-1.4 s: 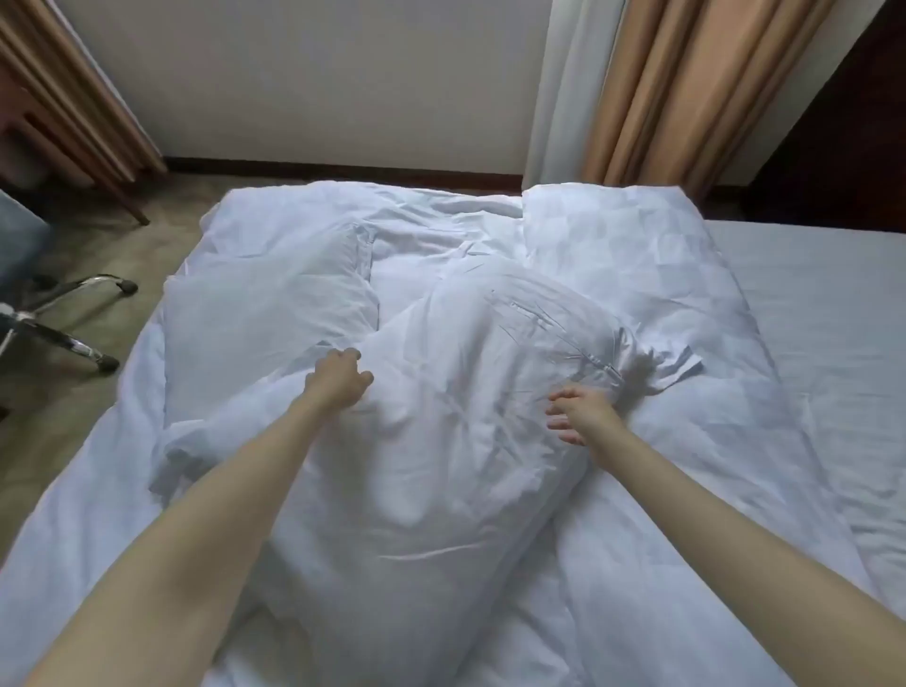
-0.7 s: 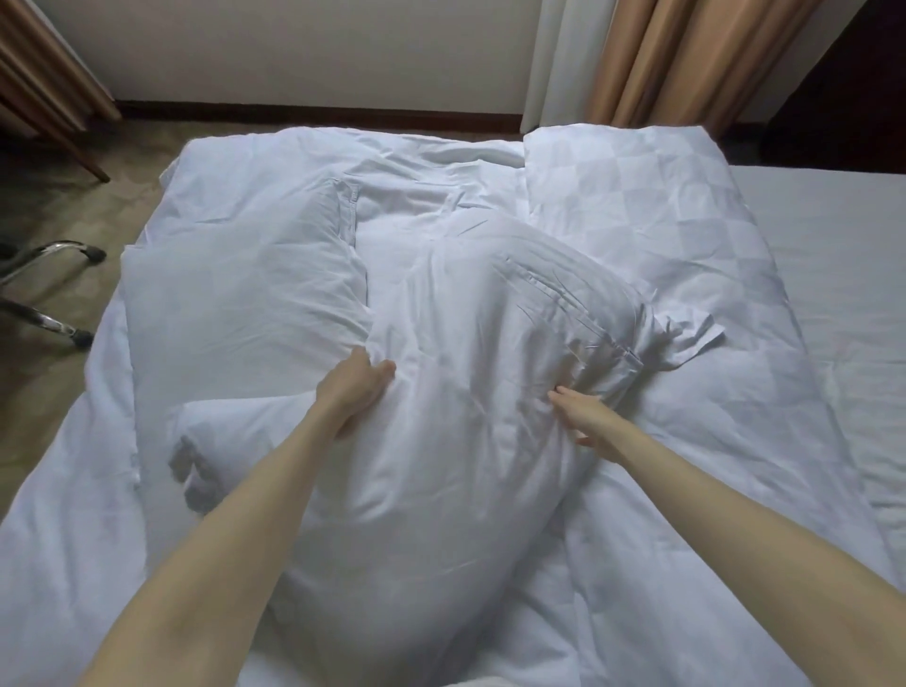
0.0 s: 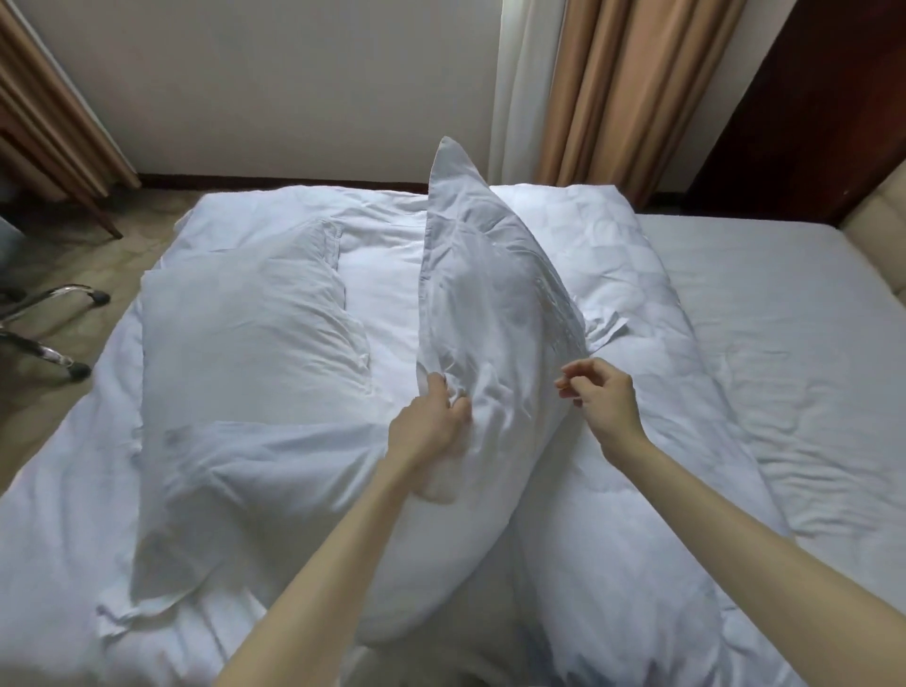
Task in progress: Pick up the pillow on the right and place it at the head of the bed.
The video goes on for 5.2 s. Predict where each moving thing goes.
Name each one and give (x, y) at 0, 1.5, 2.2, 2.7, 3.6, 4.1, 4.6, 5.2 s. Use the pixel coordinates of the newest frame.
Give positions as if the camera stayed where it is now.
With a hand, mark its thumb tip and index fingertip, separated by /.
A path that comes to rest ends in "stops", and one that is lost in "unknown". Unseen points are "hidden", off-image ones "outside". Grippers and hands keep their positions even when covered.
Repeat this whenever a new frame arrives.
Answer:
white pillow with flanged edges: (432, 453) (599, 493) (735, 502) outside outside outside outside outside
left hand: (460, 401)/(443, 399) (515, 441)/(492, 451) (595, 476)/(581, 482) (820, 480)/(817, 487) (814, 318)/(815, 331) outside/(841, 239) outside/(901, 202) (865, 243)/(848, 235)
right hand: (578, 385)/(562, 377) (663, 498)/(666, 491) (853, 475)/(869, 455) outside outside outside outside outside

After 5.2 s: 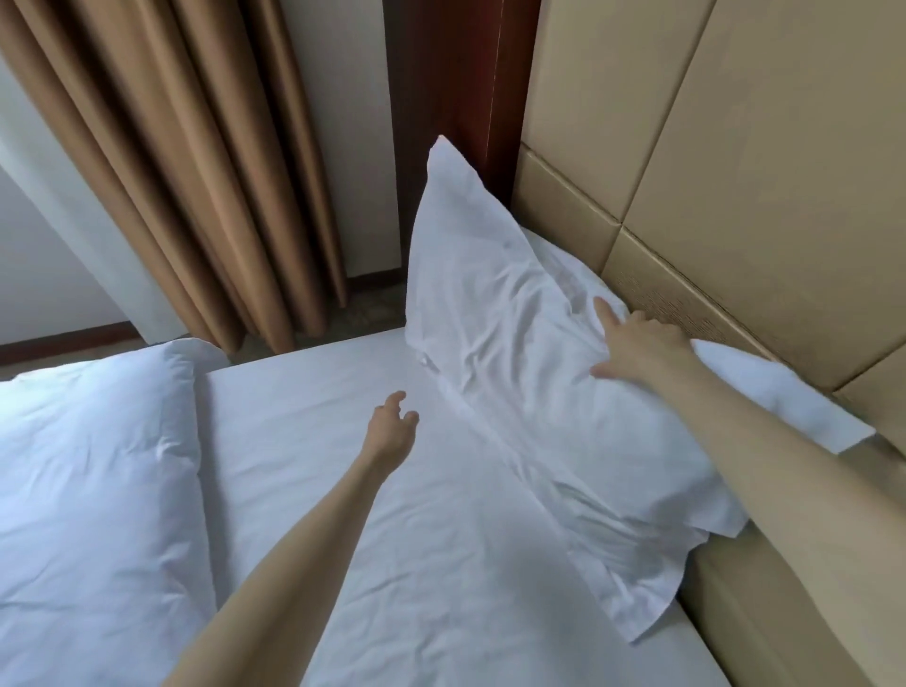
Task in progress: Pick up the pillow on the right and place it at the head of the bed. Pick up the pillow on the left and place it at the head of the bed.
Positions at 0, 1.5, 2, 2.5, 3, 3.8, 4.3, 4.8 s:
left hand: (408, 411)/(402, 391) (442, 437)/(461, 441) (466, 464)/(485, 469) (417, 553)/(448, 557) outside unknown
right hand: (591, 367)/(605, 302) (747, 331)/(721, 320) (731, 363)/(726, 385) (791, 494)/(816, 538) outside unknown

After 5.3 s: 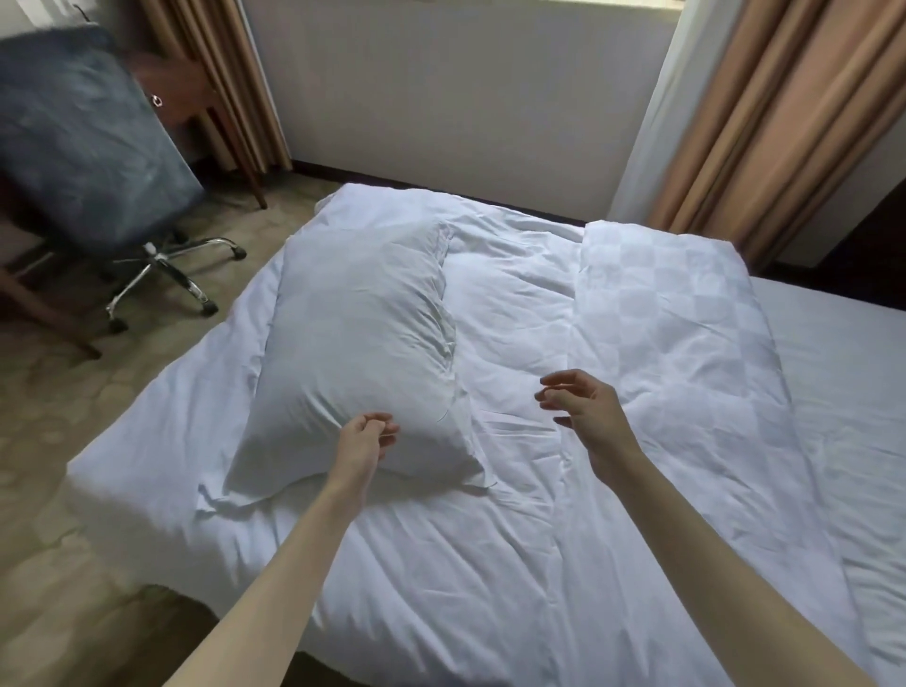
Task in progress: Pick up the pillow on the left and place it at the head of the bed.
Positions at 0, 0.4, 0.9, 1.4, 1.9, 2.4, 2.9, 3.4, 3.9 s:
off-white checked pillow: (361, 351) (361, 351) (361, 351) (369, 343) (377, 346) (449, 353) (536, 394) (714, 550) (724, 549)
left hand: (379, 425)/(393, 418) (343, 363)/(341, 357) (292, 301)/(279, 301) (299, 299)/(281, 328) (313, 299)/(301, 324) (371, 282)/(365, 303) (456, 291)/(436, 317) (621, 405)/(599, 427) (635, 399)/(604, 414)
right hand: (546, 398)/(541, 384) (485, 339)/(482, 323) (405, 285)/(427, 280) (406, 287)/(432, 303) (419, 285)/(426, 303) (511, 264)/(523, 282) (659, 310)/(676, 353) outside outside

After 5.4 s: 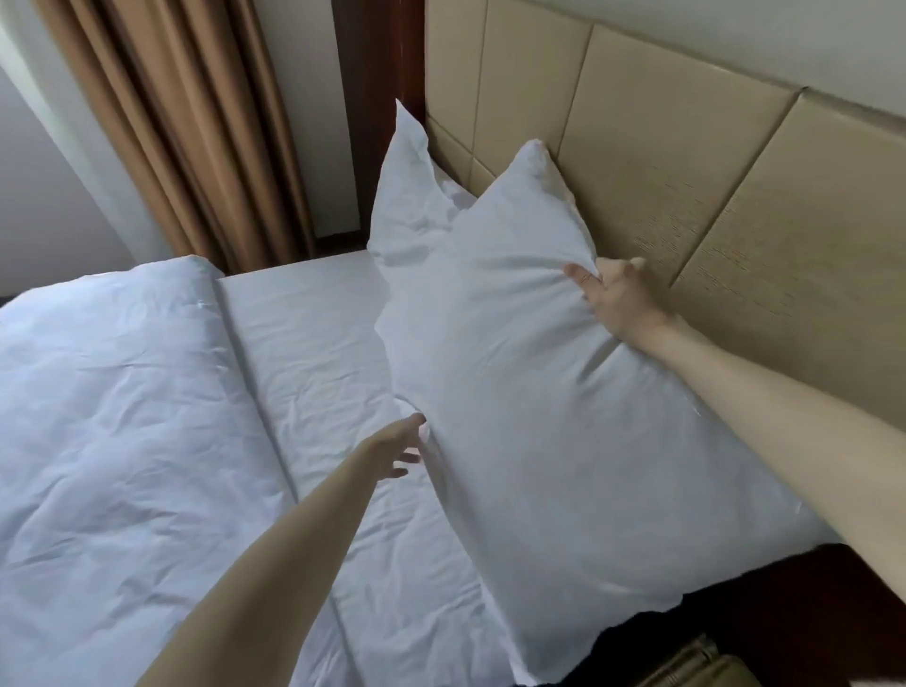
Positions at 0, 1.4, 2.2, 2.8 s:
off-white checked pillow: (559, 418) (603, 419) (589, 438) (616, 449)
left hand: (429, 417)/(436, 435) (402, 402)/(418, 403) (400, 412)/(423, 412) (405, 428)/(425, 433)
right hand: (569, 263)/(602, 296) (619, 333)/(605, 326) (621, 366)/(624, 363) (651, 333)/(673, 339)

